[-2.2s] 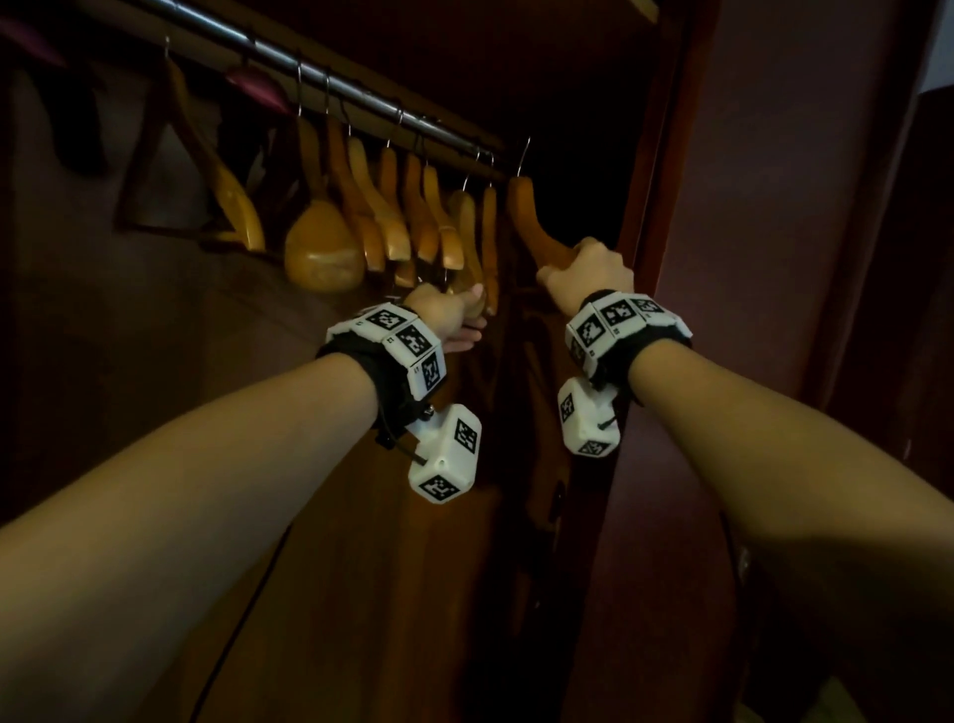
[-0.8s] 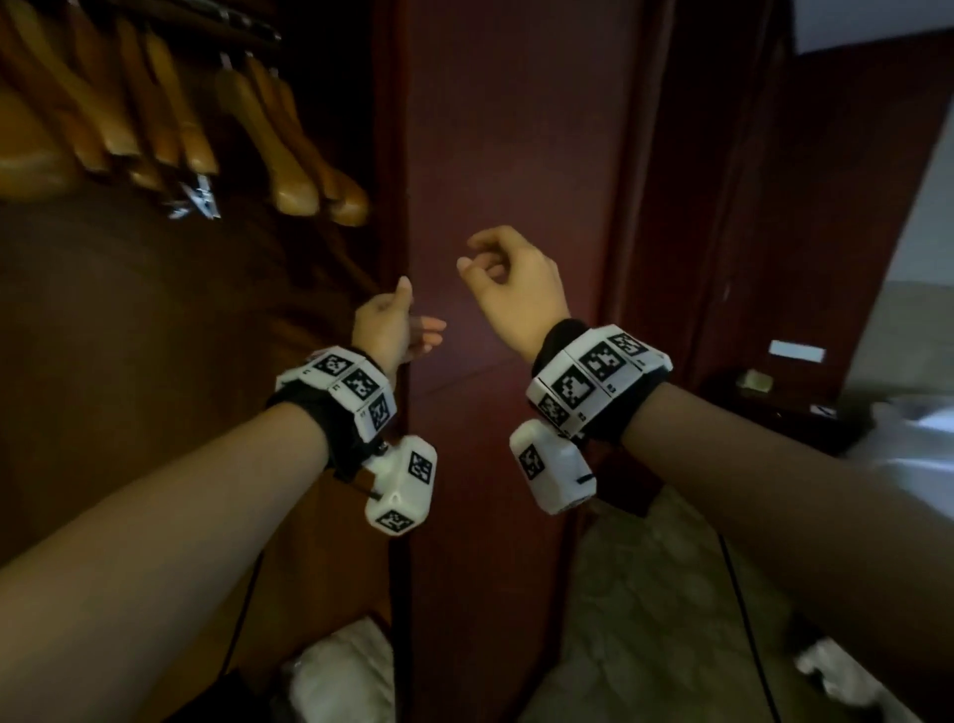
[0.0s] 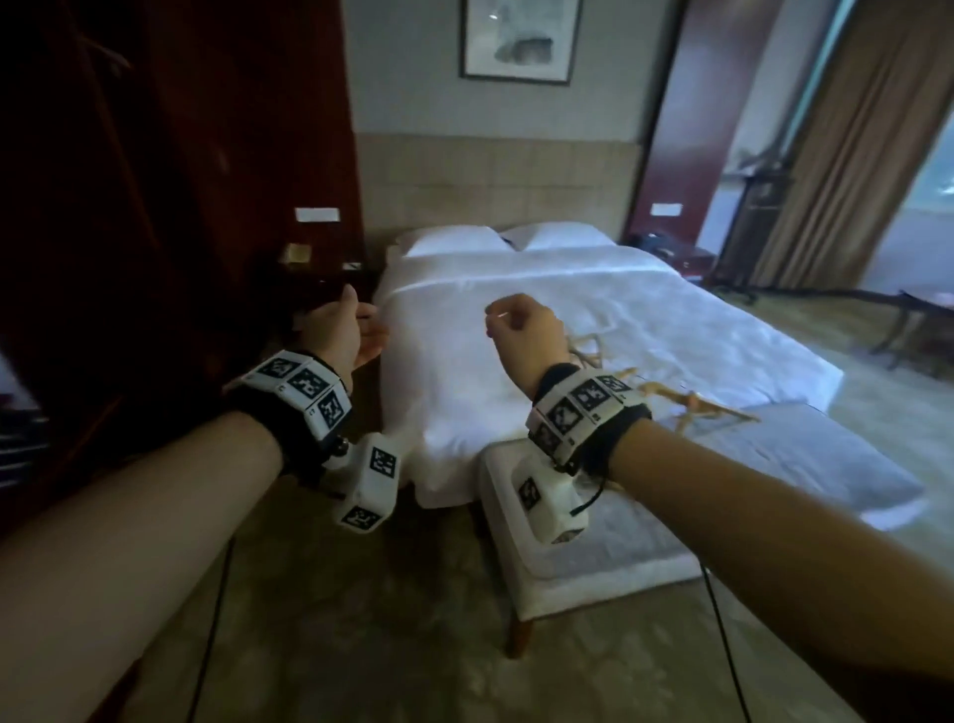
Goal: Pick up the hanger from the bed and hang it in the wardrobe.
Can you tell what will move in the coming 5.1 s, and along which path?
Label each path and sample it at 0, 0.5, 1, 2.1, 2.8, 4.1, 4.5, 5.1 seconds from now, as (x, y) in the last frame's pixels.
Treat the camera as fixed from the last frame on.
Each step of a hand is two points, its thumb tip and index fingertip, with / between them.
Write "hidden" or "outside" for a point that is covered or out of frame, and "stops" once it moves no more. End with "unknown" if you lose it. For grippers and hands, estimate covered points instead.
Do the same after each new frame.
orange wooden hanger with bar: hidden (660, 468) (660, 468) (661, 445) (578, 327) hidden hidden hidden
left hand: (349, 286)/(377, 311) (553, 307)/(563, 322) (604, 375)/(609, 380) (638, 419)/(630, 431) (556, 299)/(551, 305) unknown
right hand: (493, 318)/(483, 316) (673, 361)/(669, 367) (694, 421)/(692, 432) (680, 442)/(677, 448) (590, 346)/(584, 335) outside unknown

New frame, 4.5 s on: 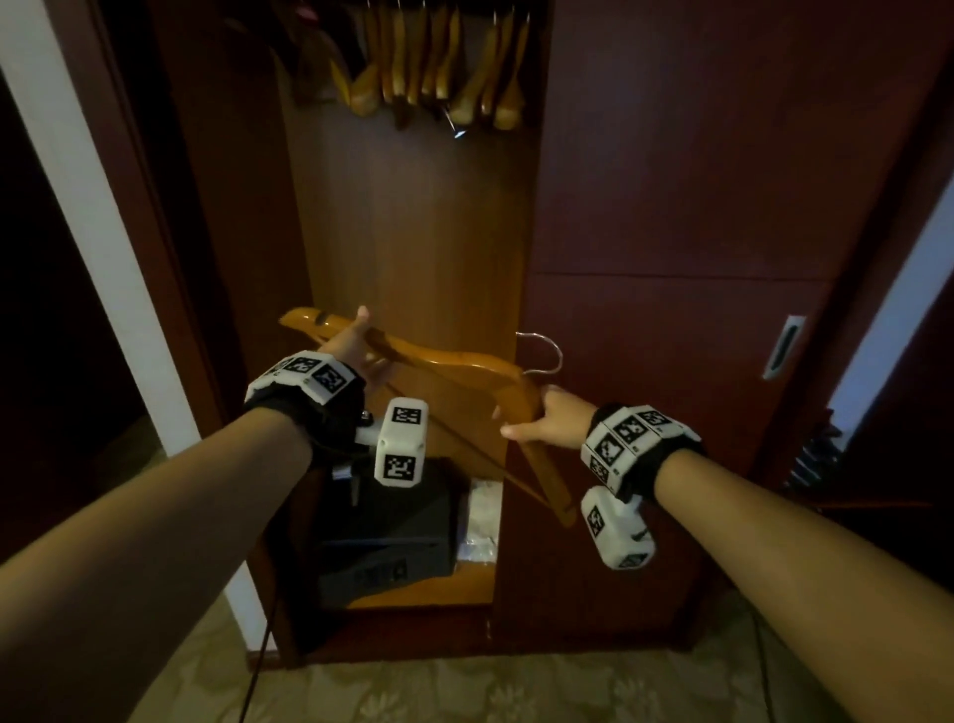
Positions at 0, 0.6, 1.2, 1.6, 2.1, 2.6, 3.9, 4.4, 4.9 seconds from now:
orange wooden hanger with bar: (470, 388) (393, 266) (387, 197) (439, 188) (478, 163) (489, 152) hidden hidden (493, 54)
left hand: (377, 306)/(384, 334) (393, 226)/(394, 253) (380, 139)/(383, 157) (436, 128)/(448, 146) (510, 111)/(518, 130) (504, 104)/(499, 110) (473, 117)/(470, 124) (470, 114)/(466, 119) (464, 115)/(462, 116)
right hand: (498, 430)/(497, 417) (406, 294)/(418, 289) (417, 235)/(419, 234) (462, 218)/(458, 217) (499, 173)/(494, 179) (505, 157)/(504, 161) unknown

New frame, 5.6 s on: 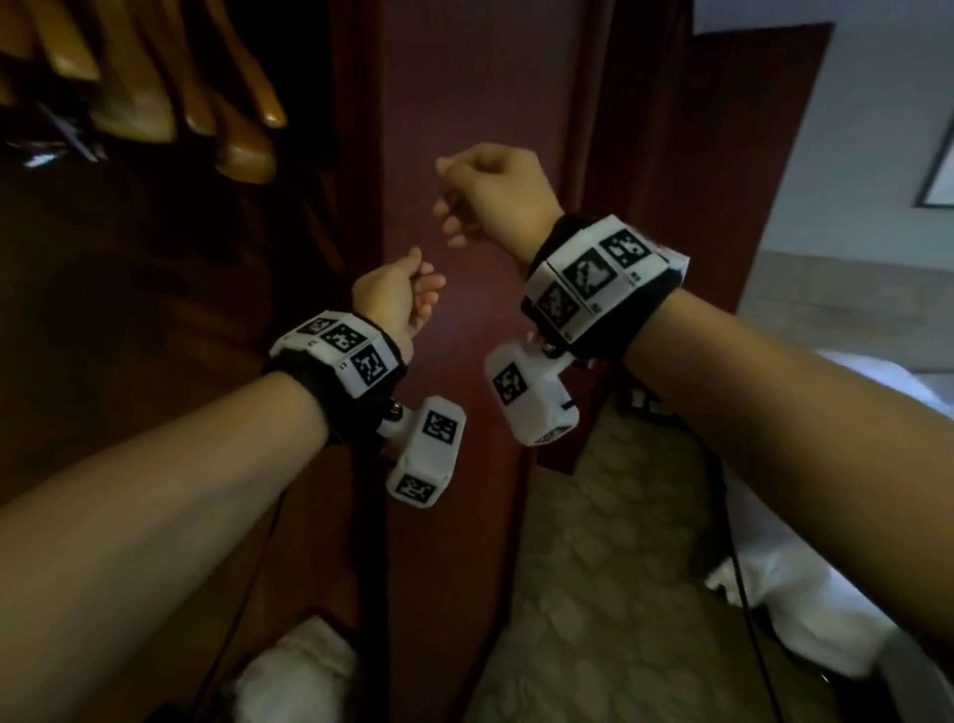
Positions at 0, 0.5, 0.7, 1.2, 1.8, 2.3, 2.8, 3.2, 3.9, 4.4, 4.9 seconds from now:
orange wooden hanger with bar: hidden hidden outside outside outside outside outside outside (903, 460) (630, 590) (30, 544)
left hand: (414, 249)/(428, 269) (914, 386)/(942, 409) outside outside outside outside outside outside (903, 491)/(874, 487) (631, 595)/(607, 638) (74, 511)/(23, 478)
right hand: (438, 166)/(438, 183) outside outside outside outside outside outside outside (917, 451)/(870, 424) (627, 556)/(572, 560) (165, 683)/(54, 543)

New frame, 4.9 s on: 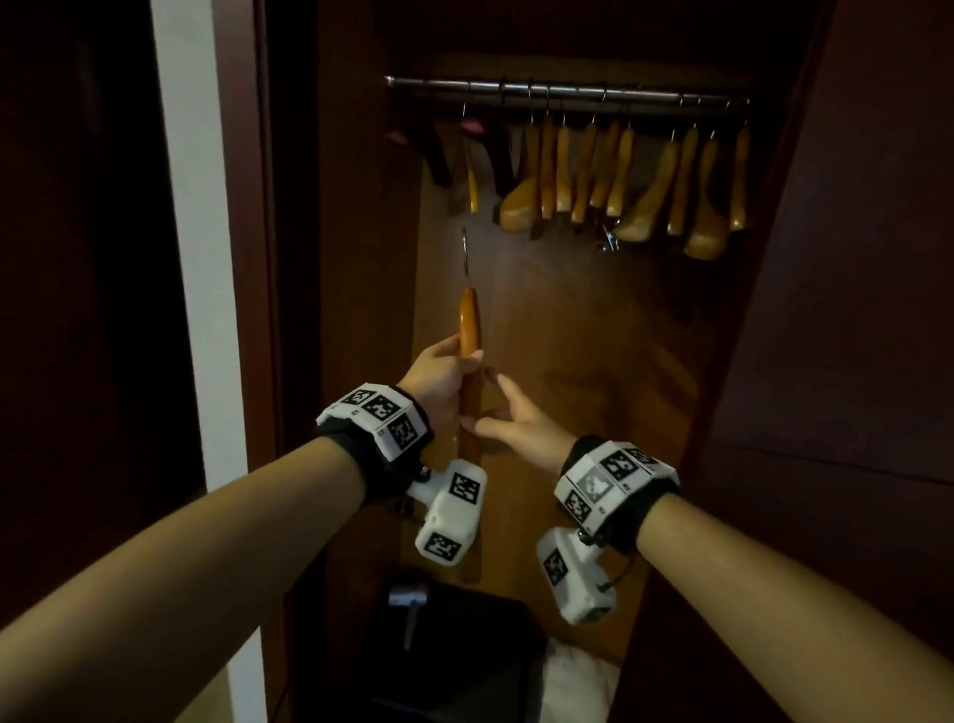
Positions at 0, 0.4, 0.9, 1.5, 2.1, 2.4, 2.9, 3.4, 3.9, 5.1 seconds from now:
orange wooden hanger with bar: (470, 358) (460, 294) (448, 206) (457, 145) (453, 158) (437, 171) stops
left hand: (482, 355)/(485, 346) (441, 258)/(447, 268) (376, 208)/(378, 206) (384, 194)/(382, 190) (390, 197)/(387, 194) (407, 211)/(409, 213) (657, 320)/(668, 313) unknown
right hand: (463, 420)/(478, 368) (449, 302)/(464, 269) (428, 202)/(441, 184) (433, 135)/(425, 143) (422, 150)/(421, 164) (420, 173)/(428, 191) (717, 257)/(675, 293) unknown

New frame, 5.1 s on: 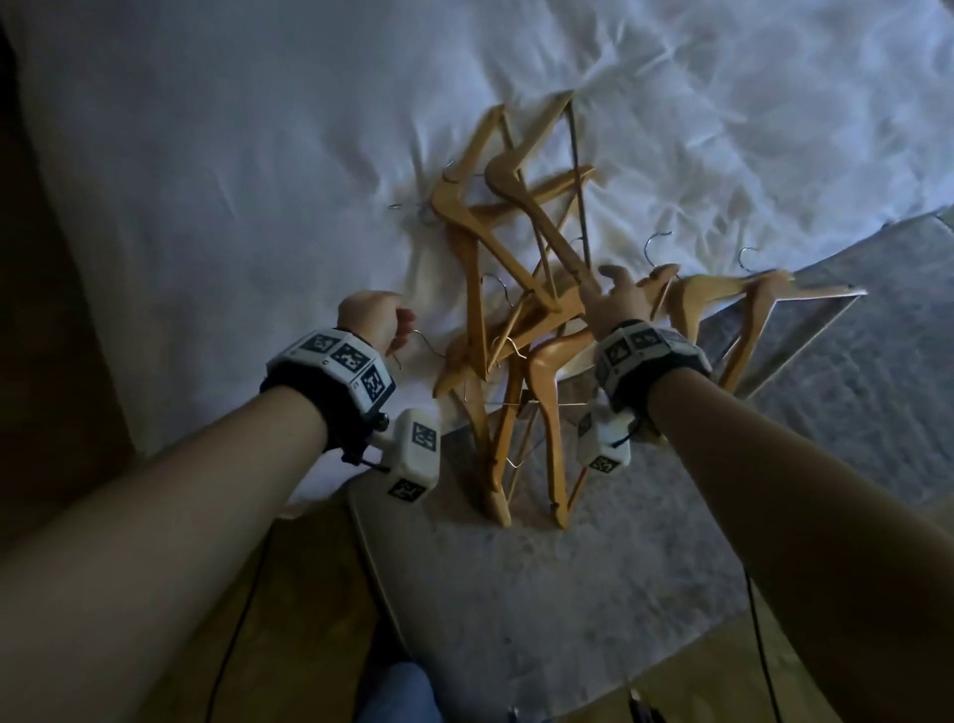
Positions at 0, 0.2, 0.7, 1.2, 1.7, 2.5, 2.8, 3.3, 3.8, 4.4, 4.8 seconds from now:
pale wooden hanger with bar: (537, 186) (526, 181) (516, 170) (301, 55) hidden hidden hidden hidden hidden hidden hidden
left hand: (399, 302)/(408, 307) (386, 309)/(393, 310) (407, 285)/(416, 284) (410, 148)/(442, 157) unknown
right hand: (584, 282)/(600, 268) (568, 266)/(595, 263) (549, 244)/(542, 258) (632, 254)/(597, 254) unknown

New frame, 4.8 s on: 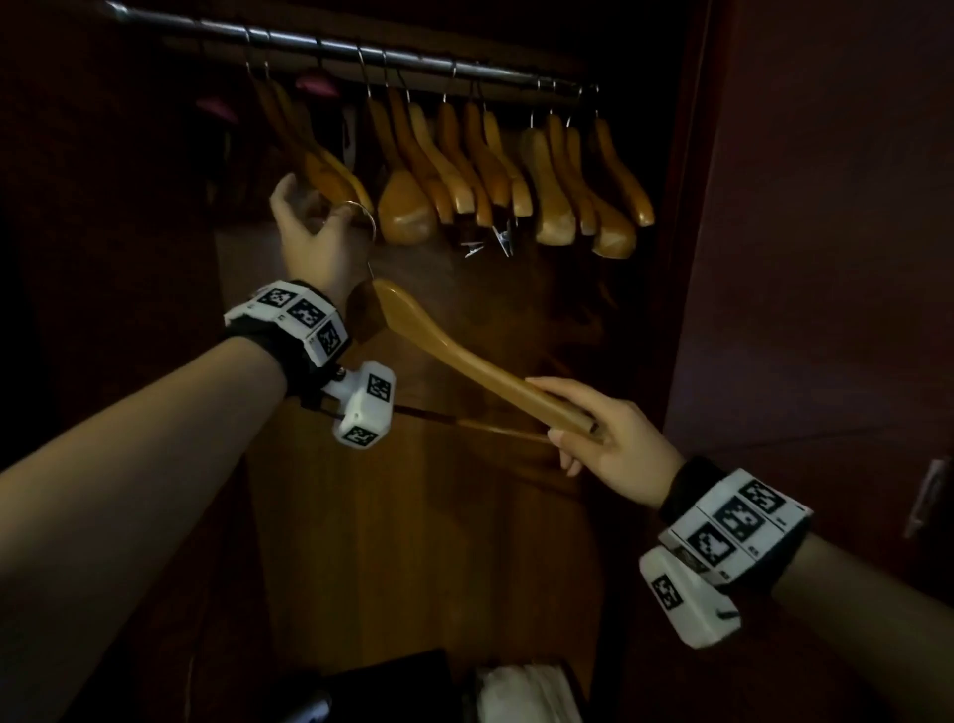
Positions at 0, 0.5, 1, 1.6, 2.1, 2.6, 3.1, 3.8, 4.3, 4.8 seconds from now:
orange wooden hanger with bar: (295, 149) (297, 150) (298, 144) (266, 137) (266, 137) (266, 137) (266, 137) hidden hidden hidden
pale wooden hanger with bar: (440, 355) (507, 338) (503, 307) (436, 274) (400, 188) (383, 149) (378, 168) hidden hidden hidden
left hand: (344, 209)/(301, 182) (362, 229)/(321, 182) (379, 186)/(321, 175) (353, 195)/(356, 168) (332, 189)/(364, 186) (315, 191)/(354, 183) (313, 196)/(349, 188) (669, 448)/(683, 408) unknown
right hand: (548, 428)/(525, 376) (626, 436)/(612, 382) (602, 405)/(587, 350) (485, 350)/(485, 293) (418, 236)/(421, 201) (400, 188)/(402, 160) (391, 233)/(405, 184) (793, 421)/(772, 416) unknown

